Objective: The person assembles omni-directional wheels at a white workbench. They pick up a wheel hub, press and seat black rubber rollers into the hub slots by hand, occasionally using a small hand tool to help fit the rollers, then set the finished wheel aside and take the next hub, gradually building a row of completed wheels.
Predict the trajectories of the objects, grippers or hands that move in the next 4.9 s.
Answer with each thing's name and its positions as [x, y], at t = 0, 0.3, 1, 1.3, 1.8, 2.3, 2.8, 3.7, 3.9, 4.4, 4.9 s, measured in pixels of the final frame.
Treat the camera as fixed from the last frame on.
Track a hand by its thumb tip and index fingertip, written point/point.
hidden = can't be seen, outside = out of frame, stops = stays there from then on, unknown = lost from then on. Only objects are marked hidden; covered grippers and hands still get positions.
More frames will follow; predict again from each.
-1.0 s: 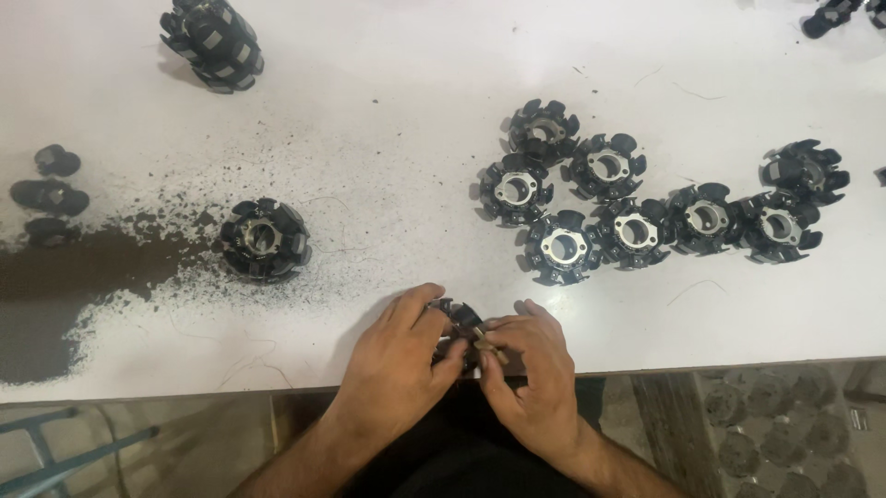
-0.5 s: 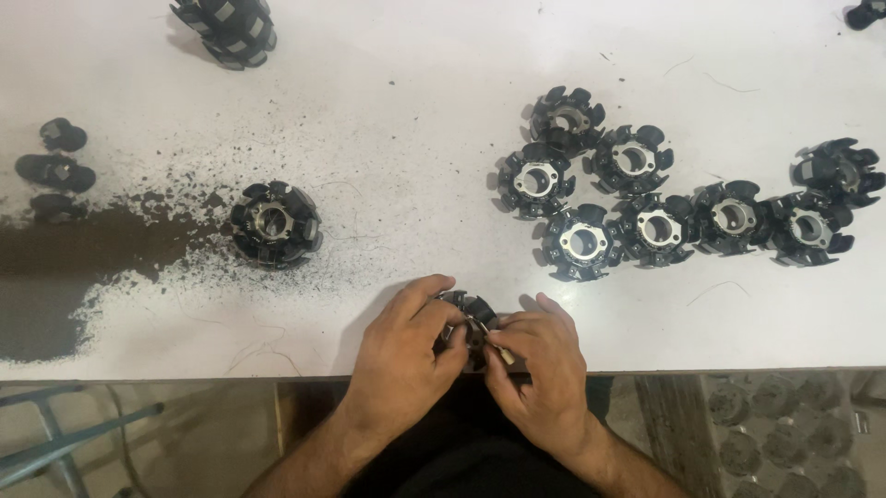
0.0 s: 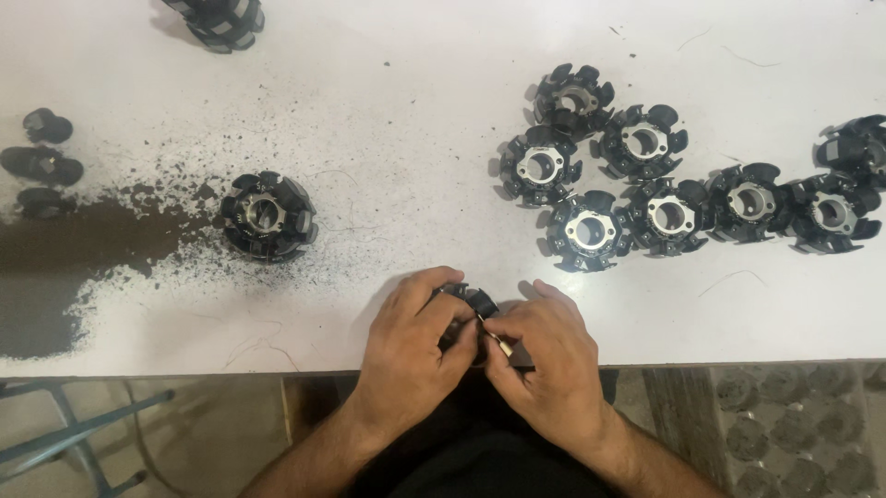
black wheel hub with metal center: [467, 322] [465, 320] [461, 327] [463, 325] [463, 328] [472, 333] [469, 331] [468, 333] [468, 333] [490, 318] [592, 220]
small wooden-handled tool: [498, 342] [501, 343] [522, 333] [516, 325] [513, 325] [494, 341] [484, 334] [482, 335] [480, 336] [503, 309] [633, 245]
left hand: [472, 328]/[462, 317] [463, 324]/[453, 321] [445, 328]/[429, 310] [460, 315]/[448, 303] [446, 320]/[444, 306] [455, 325]/[452, 311] [448, 334]/[447, 321] [441, 343]/[439, 331] [442, 343]/[440, 330] [414, 328]/[412, 314] [333, 241]/[248, 137]
right hand: [488, 341]/[492, 324] [489, 343]/[495, 326] [508, 333]/[515, 322] [498, 322]/[505, 309] [496, 324]/[503, 309] [484, 345]/[491, 332] [483, 346]/[490, 338] [479, 349]/[487, 345] [477, 348]/[485, 345] [507, 321]/[511, 315] [624, 248]/[639, 237]

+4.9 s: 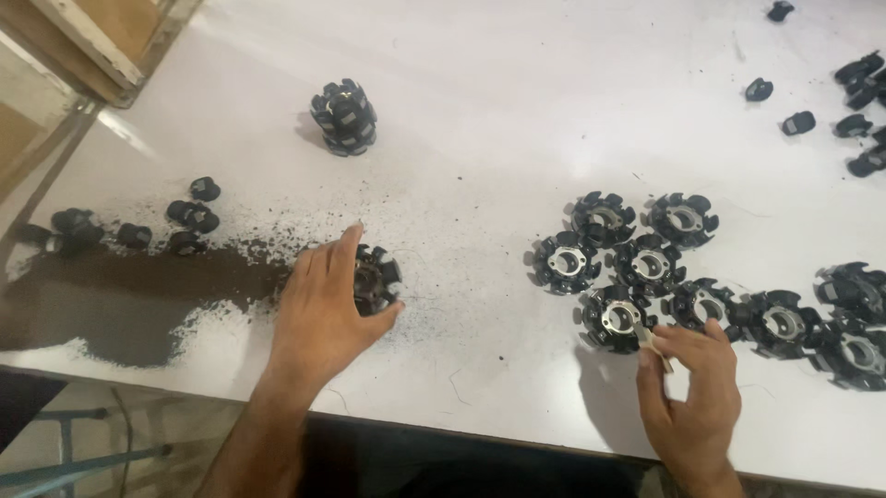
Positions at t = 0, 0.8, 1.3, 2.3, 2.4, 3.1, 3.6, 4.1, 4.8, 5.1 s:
black wheel hub with metal center: [360, 278] [503, 397] [512, 394] [509, 392] [509, 392] [505, 396] stops
small wooden-handled tool: [653, 347] [553, 402] [552, 419] [543, 415] [546, 417] [540, 417] [546, 416] [542, 419] stops
left hand: [400, 309]/[357, 221] [463, 403]/[454, 390] [512, 404]/[506, 378] [507, 397]/[502, 389] [507, 398]/[501, 392] [508, 403]/[506, 387] [506, 395]/[498, 392] [506, 406]/[502, 387] [505, 397]/[502, 381] [504, 405]/[505, 392]
right hand: [646, 350]/[659, 340] [543, 408]/[550, 390] [537, 416]/[549, 402] [531, 412]/[539, 397] [531, 413]/[542, 398] [528, 414]/[537, 396] [530, 414]/[543, 400] [528, 416]/[540, 404] [525, 414]/[535, 402] [524, 412]/[533, 401]

